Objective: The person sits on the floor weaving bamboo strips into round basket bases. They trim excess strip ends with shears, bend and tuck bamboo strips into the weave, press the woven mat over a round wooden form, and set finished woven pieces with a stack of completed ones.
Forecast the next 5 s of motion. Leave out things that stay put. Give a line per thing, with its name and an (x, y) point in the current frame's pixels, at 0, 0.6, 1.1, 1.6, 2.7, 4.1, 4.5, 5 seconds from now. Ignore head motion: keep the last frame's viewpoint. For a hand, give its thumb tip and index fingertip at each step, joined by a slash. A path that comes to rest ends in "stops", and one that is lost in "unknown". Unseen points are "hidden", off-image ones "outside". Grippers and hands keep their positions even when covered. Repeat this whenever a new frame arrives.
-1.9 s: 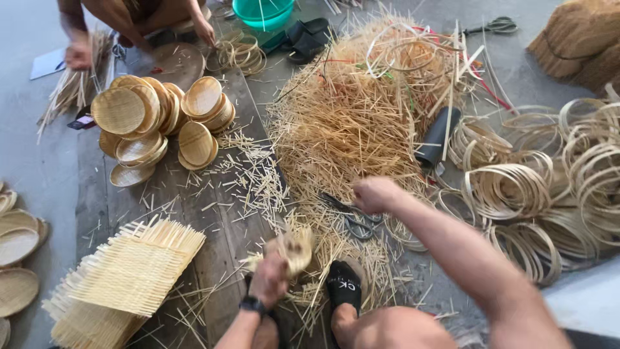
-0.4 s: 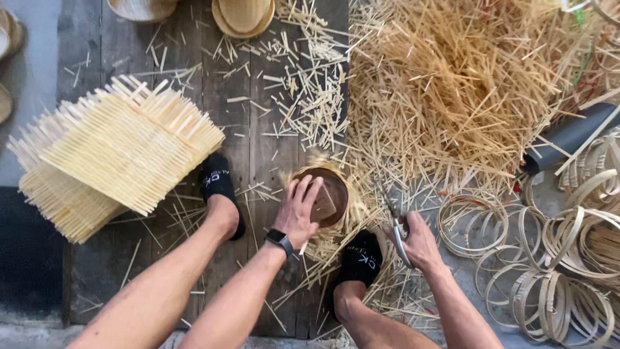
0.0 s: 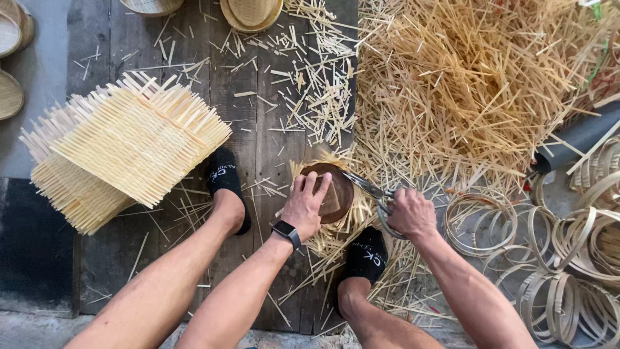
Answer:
metal shears: (378, 197) (378, 189) (380, 189) (381, 191) (379, 194) (367, 190) (367, 192) (371, 195)
round wooden form: (325, 193) (327, 192) (323, 194) (329, 194) (330, 197) (325, 200) (326, 200) (326, 208)
woven bamboo basket base: (334, 192) (331, 190) (324, 190) (326, 192) (327, 195) (325, 200) (326, 200) (326, 208)
left hand: (314, 215)/(328, 173) (331, 214)/(330, 174) (325, 208)/(317, 171) (319, 213)/(332, 176) (341, 221)/(329, 178) (332, 226)/(344, 196) (334, 224)/(343, 202) (316, 235)/(336, 223)
right hand: (391, 204)/(403, 199) (397, 197)/(401, 189) (398, 195)/(403, 189) (387, 200)/(402, 189) (393, 203)/(403, 190) (381, 202)/(392, 182) (381, 195)/(392, 182) (377, 202)/(393, 198)

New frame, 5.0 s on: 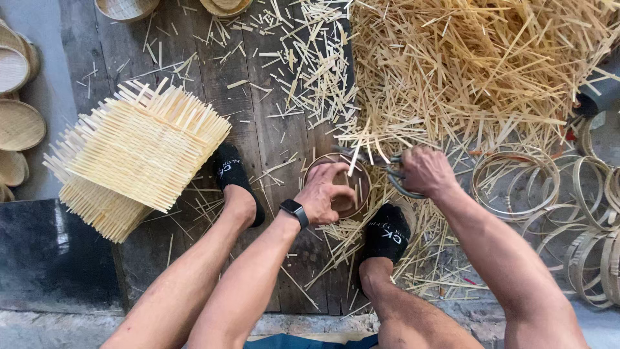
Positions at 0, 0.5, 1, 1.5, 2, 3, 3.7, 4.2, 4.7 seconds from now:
metal shears: (387, 166) (447, 214) (474, 90) (411, 165) (414, 158) stops
round wooden form: (339, 186) (334, 184) (333, 183) (332, 188) (341, 191) (338, 181) (357, 182) (392, 178) (377, 186)
woven bamboo basket base: (339, 186) (335, 184) (334, 183) (332, 186) (342, 186) (338, 181) (346, 160) (311, 157) hidden
pile of bamboo offcuts: (470, 63) (470, 63) (531, 6) (491, 40) stops
left hand: (332, 215)/(351, 200) (345, 210)/(347, 177) (341, 212)/(343, 176) (322, 157)/(317, 154) (342, 155)/(337, 150) (326, 201)/(330, 199) (336, 165)/(335, 153) (284, 122)/(297, 137) (329, 114)/(335, 126)
right hand: (395, 172)/(413, 165) (447, 230)/(453, 224) (466, 90)/(495, 94) (402, 188)/(418, 174) (367, 176)/(372, 178) (363, 194)/(360, 199) (348, 181)/(364, 170) (404, 179)/(397, 163) (388, 186)/(383, 168)

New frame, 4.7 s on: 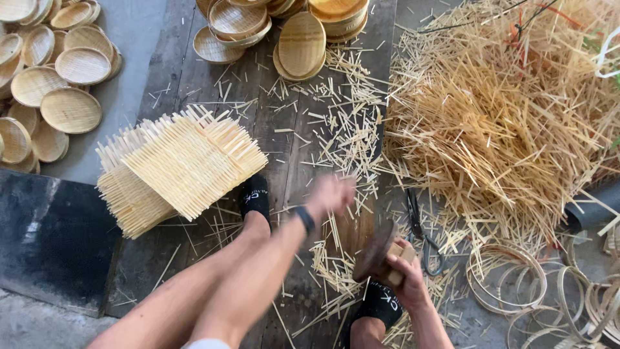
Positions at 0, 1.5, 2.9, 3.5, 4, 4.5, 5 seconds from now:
round wooden form: (383, 255) (341, 228) hidden hidden hidden hidden hidden
woven bamboo mat: (194, 163) (262, 121) (331, 235) (344, 237) stops
bamboo rim ring: hidden hidden (509, 288) (454, 275) (386, 321) (374, 275) (365, 260)
left hand: (354, 182)/(356, 192) (253, 182)/(251, 170) (292, 226)/(272, 210) (382, 226)/(395, 229) (360, 227)/(382, 258) (342, 213)/(365, 231) (352, 205)/(345, 224)
right hand: (393, 257)/(390, 240) (399, 236)/(383, 234) (477, 303)/(486, 297) (535, 328)/(516, 317) (381, 278)/(379, 266) (400, 232)/(399, 222) (404, 221)/(399, 244)

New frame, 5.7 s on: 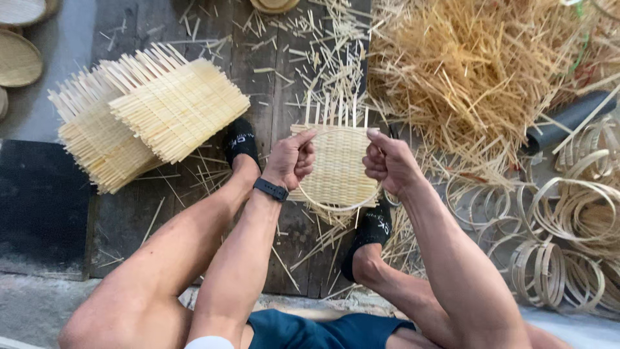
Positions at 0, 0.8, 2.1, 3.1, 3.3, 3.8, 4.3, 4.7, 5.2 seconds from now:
metal shears: (393, 136) (393, 136) (393, 136) (393, 136) (393, 136) (393, 136) (395, 169) (409, 184) (372, 191)
woven bamboo mat: (335, 165) (334, 166) (336, 165) (335, 176) (335, 178) (343, 148) (333, 180) (340, 180) (330, 176)
left hand: (311, 129)/(307, 146) (303, 161)/(299, 158) (306, 160)/(302, 157) (333, 141)/(332, 145) (333, 142)/(331, 148) (341, 163)/(339, 153) (340, 197)/(324, 152) (343, 192)/(348, 159) (339, 188)/(328, 161)
right hand: (371, 130)/(380, 151) (363, 164)/(367, 160) (364, 167)/(368, 162) (343, 145)/(342, 145) (343, 148)/(338, 151) (461, 178)/(463, 181) (391, 191)/(407, 178) (390, 200)/(397, 205) (362, 205)/(369, 215)

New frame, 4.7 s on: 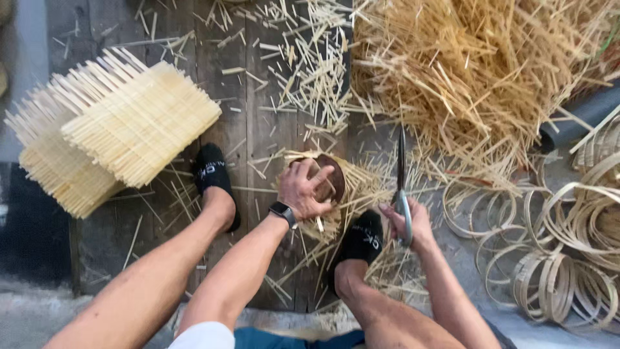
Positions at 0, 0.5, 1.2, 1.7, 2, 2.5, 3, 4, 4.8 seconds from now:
metal shears: (401, 192) (359, 201) (375, 185) (368, 180) (374, 183) (371, 179) (377, 176) (371, 184) (366, 180)
woven bamboo mat: (325, 189) (314, 185) (325, 188) (324, 194) (322, 194) (319, 190) (319, 185) (313, 181) (318, 174)
left hand: (328, 202)/(332, 167) (325, 197)/(311, 169) (334, 204)/(318, 168) (328, 209)/(326, 172) (318, 208)/(329, 177) (338, 201)/(304, 169) (325, 210)/(316, 166) (324, 201)/(303, 160) (316, 209)/(320, 164)
right hand: (382, 207)/(391, 210) (351, 214)/(359, 224) (379, 196)/(401, 185) (372, 194)/(395, 181) (381, 196)/(401, 179) (375, 192)/(394, 175) (379, 190)/(404, 176) (378, 190)/(393, 186) (372, 182)/(390, 180)

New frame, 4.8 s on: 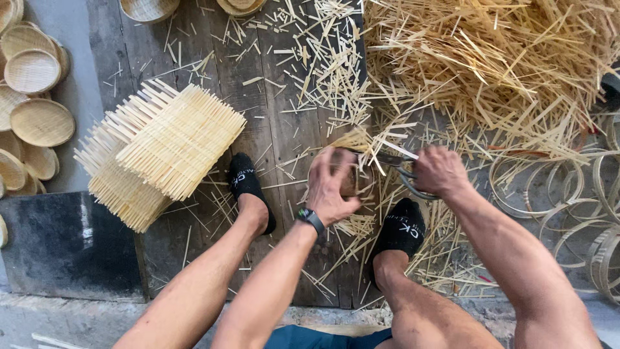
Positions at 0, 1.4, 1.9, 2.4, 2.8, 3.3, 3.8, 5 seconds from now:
metal shears: (399, 165) (448, 130) (438, 129) stops
round wooden form: (343, 174) (350, 182) (354, 188) (355, 185) (357, 182) (361, 172) (376, 177) (370, 174)
woven bamboo mat: (347, 165) (350, 182) (354, 185) (355, 185) (357, 182) (361, 174) (363, 161) hidden
left hand: (350, 201)/(347, 153) (348, 205)/(352, 159) (352, 157)/(347, 152) (320, 165)/(320, 168) (328, 176)/(324, 174) (348, 191)/(350, 183) (353, 176)/(344, 162) (351, 151)/(356, 159)
right hand: (408, 166)/(428, 162) (438, 143)/(455, 142) (381, 180)/(389, 172) (380, 187)/(384, 186) (381, 187)/(381, 188) (381, 186)/(376, 188) (378, 175)/(385, 159) (398, 165)/(384, 161)

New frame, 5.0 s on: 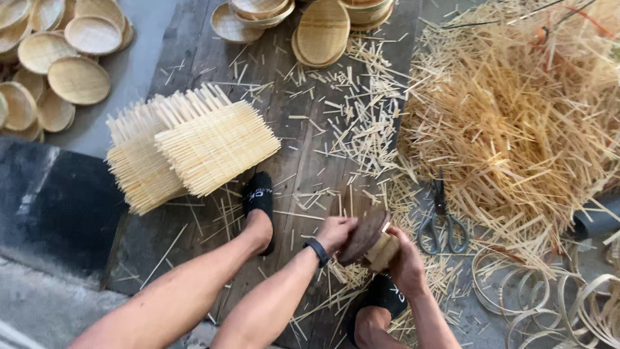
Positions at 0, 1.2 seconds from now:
round wooden form: (371, 238) (357, 228)
left hand: (357, 213)/(358, 221) (222, 176)/(213, 163)
right hand: (401, 239)/(389, 232) (382, 239)/(376, 245)

